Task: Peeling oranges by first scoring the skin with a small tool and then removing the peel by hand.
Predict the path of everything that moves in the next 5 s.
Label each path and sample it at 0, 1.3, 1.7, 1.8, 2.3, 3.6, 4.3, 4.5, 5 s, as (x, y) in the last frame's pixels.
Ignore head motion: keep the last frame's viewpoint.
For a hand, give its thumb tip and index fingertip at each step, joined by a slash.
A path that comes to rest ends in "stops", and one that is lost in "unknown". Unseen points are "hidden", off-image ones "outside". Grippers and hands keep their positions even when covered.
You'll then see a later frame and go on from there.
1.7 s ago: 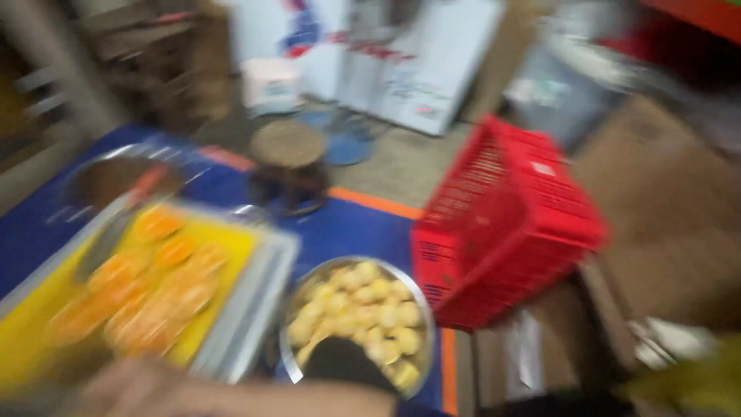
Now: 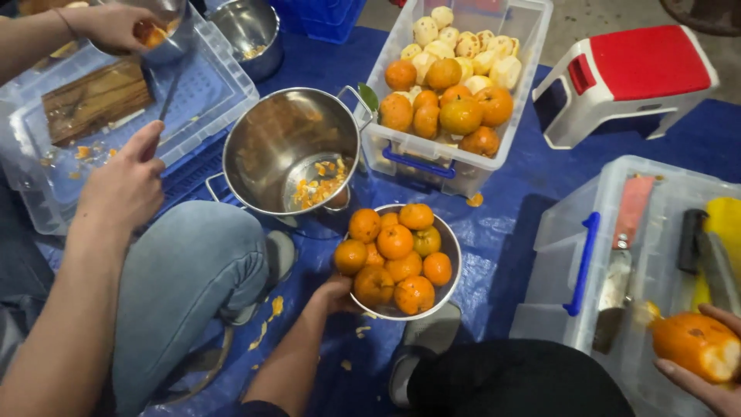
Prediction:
steel bowl of whole oranges: (397, 262) (336, 327) (358, 307) (359, 302) (347, 302) (369, 287) stops
orange with trimmed ends: (697, 345) hidden (704, 362) (698, 357) (706, 348) (686, 394) outside outside outside
small orange peel cap: (646, 313) (646, 313) (646, 313) (646, 313) (646, 313) (646, 313) (604, 304) (603, 306) (523, 220)
left hand: (218, 193)/(233, 177) (57, 164)/(66, 162) (220, 237)/(219, 225) (293, 307)/(293, 298) (368, 336)/(361, 331) (474, 235)/(469, 242) (623, 305)/(627, 284) (631, 309)/(633, 295) (549, 233)/(551, 243)

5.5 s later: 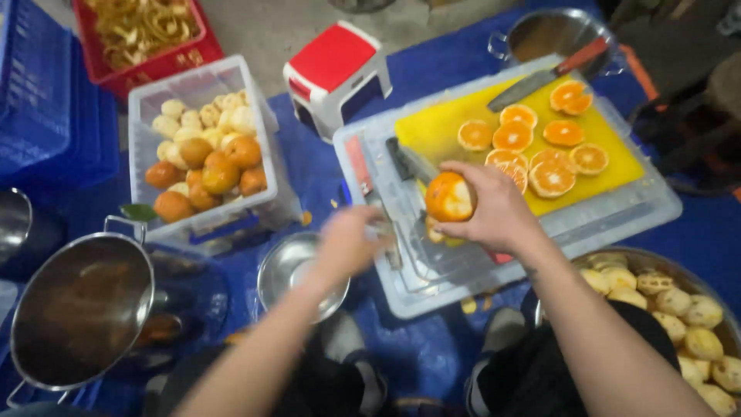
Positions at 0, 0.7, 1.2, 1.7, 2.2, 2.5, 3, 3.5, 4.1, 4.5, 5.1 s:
orange with trimmed ends: (450, 197) (386, 222) (270, 262) (235, 243) (244, 259) (217, 283) (246, 293) (235, 293) (243, 296) (249, 294) (245, 298)
dark-bladed knife with red handle: (419, 164) (419, 164) (419, 164) (455, 195) (298, 182) (324, 251) (254, 287) (263, 287) (253, 298) (255, 291) (259, 290)
small orange peel cap: (316, 257) (325, 286) (325, 286) (325, 286) (325, 286) (325, 286) hidden hidden hidden hidden hidden
small orange peel cap: (434, 231) (316, 270) (302, 300) (302, 300) (302, 300) (302, 300) hidden hidden hidden hidden hidden
left hand: (388, 239)/(380, 223) (312, 236)/(302, 229) (225, 243)/(276, 240) (191, 232)/(231, 216) (204, 251)/(223, 237) (244, 296)/(205, 265) (280, 307)/(233, 279) (271, 305)/(224, 279) (276, 311)/(229, 276) (282, 311)/(243, 273) (282, 321)/(238, 273)
right hand: (440, 235)/(442, 169) (382, 265)/(372, 194) (444, 233)/(456, 191) (480, 240)/(487, 225) (311, 246)/(295, 192) (297, 269)/(289, 218) (279, 308)/(269, 271) (283, 309)/(274, 264) (273, 318)/(263, 270) (279, 312)/(268, 263) (292, 300)/(271, 261)

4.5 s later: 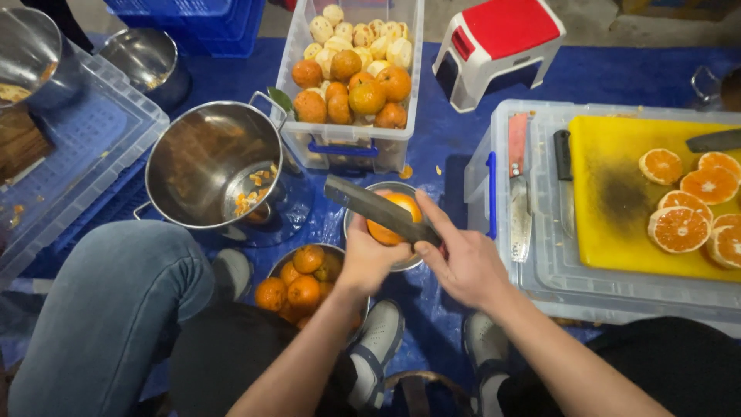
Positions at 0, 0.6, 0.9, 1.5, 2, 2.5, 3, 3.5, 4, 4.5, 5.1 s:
left hand: (420, 248)/(393, 196) (424, 257)/(395, 193) (419, 249)/(384, 185) (415, 255)/(390, 190) (419, 263)/(402, 188) (427, 258)/(395, 197) (427, 259)/(394, 196) (420, 249)/(393, 186) (422, 256)/(401, 191) stops
right hand: (422, 247)/(422, 198) (440, 242)/(426, 197) (429, 250)/(416, 204) (435, 252)/(424, 204) (443, 250)/(429, 204) (444, 250)/(429, 204) (443, 252)/(431, 205) (433, 247)/(422, 202) stops

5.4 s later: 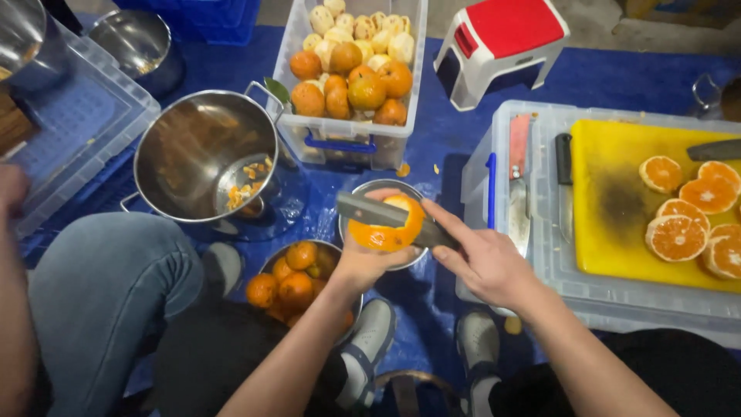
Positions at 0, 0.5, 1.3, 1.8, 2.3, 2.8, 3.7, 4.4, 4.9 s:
left hand: (422, 254)/(395, 189) (424, 256)/(397, 190) (420, 252)/(400, 187) (422, 260)/(405, 191) (426, 275)/(418, 201) (426, 261)/(402, 199) (422, 258)/(404, 188) (423, 253)/(396, 194) (421, 251)/(404, 182)

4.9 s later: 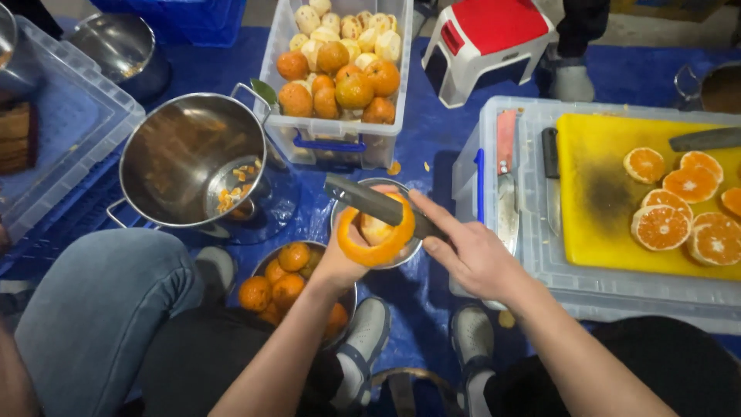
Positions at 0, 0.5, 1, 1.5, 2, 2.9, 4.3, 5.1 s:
orange with trimmed ends: (380, 225) (377, 224) (368, 230) (361, 207) (349, 198) (377, 212) (384, 227) (386, 223)
dark-bladed knife with red handle: (387, 210) (390, 199) (422, 204) (427, 246) (429, 183) (384, 224) stops
left hand: (411, 247)/(392, 179) (405, 262)/(399, 194) (381, 263)/(384, 209) (387, 246)/(364, 180) (380, 231)/(340, 173) (405, 247)/(378, 183) (403, 275)/(400, 195) (404, 263)/(398, 190)
right hand: (430, 238)/(413, 195) (424, 218)/(397, 203) (440, 199)/(442, 248) (415, 236)/(426, 246) (454, 212)/(438, 187) (417, 254)/(406, 204) (435, 250)/(416, 202) (432, 250)/(417, 201)

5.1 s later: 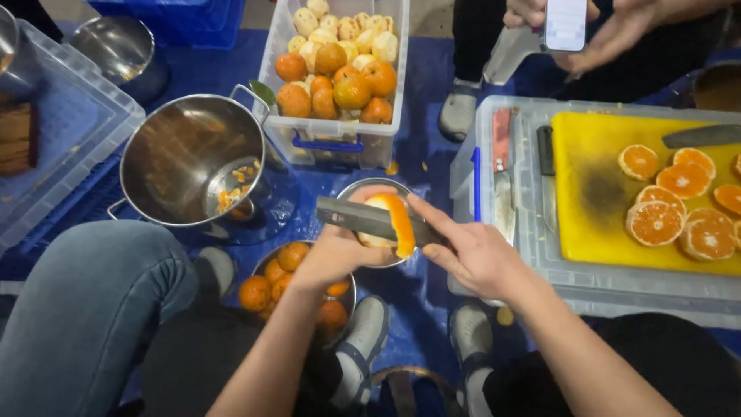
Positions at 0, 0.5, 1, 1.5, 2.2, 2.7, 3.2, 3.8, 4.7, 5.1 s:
dark-bladed knife with red handle: (386, 222) (387, 226) (388, 212) (391, 220) (386, 211) (387, 220) (396, 216) (393, 216) (386, 209) (383, 200)
left hand: (400, 259)/(394, 187) (399, 265)/(407, 192) (409, 248)/(399, 196) (399, 251)/(389, 183) (404, 248)/(393, 188) (402, 243)/(385, 186) (404, 247)/(387, 182) (403, 253)/(389, 185) (393, 237)/(378, 182) (392, 238)/(382, 178)
right hand: (428, 246)/(413, 199) (431, 247)/(412, 202) (433, 241)/(411, 201) (438, 243)/(420, 198) (428, 237)/(407, 199) (430, 246)/(422, 191) (437, 240)/(429, 188) (439, 239)/(424, 192) (425, 231)/(410, 185) (420, 225)/(400, 183)

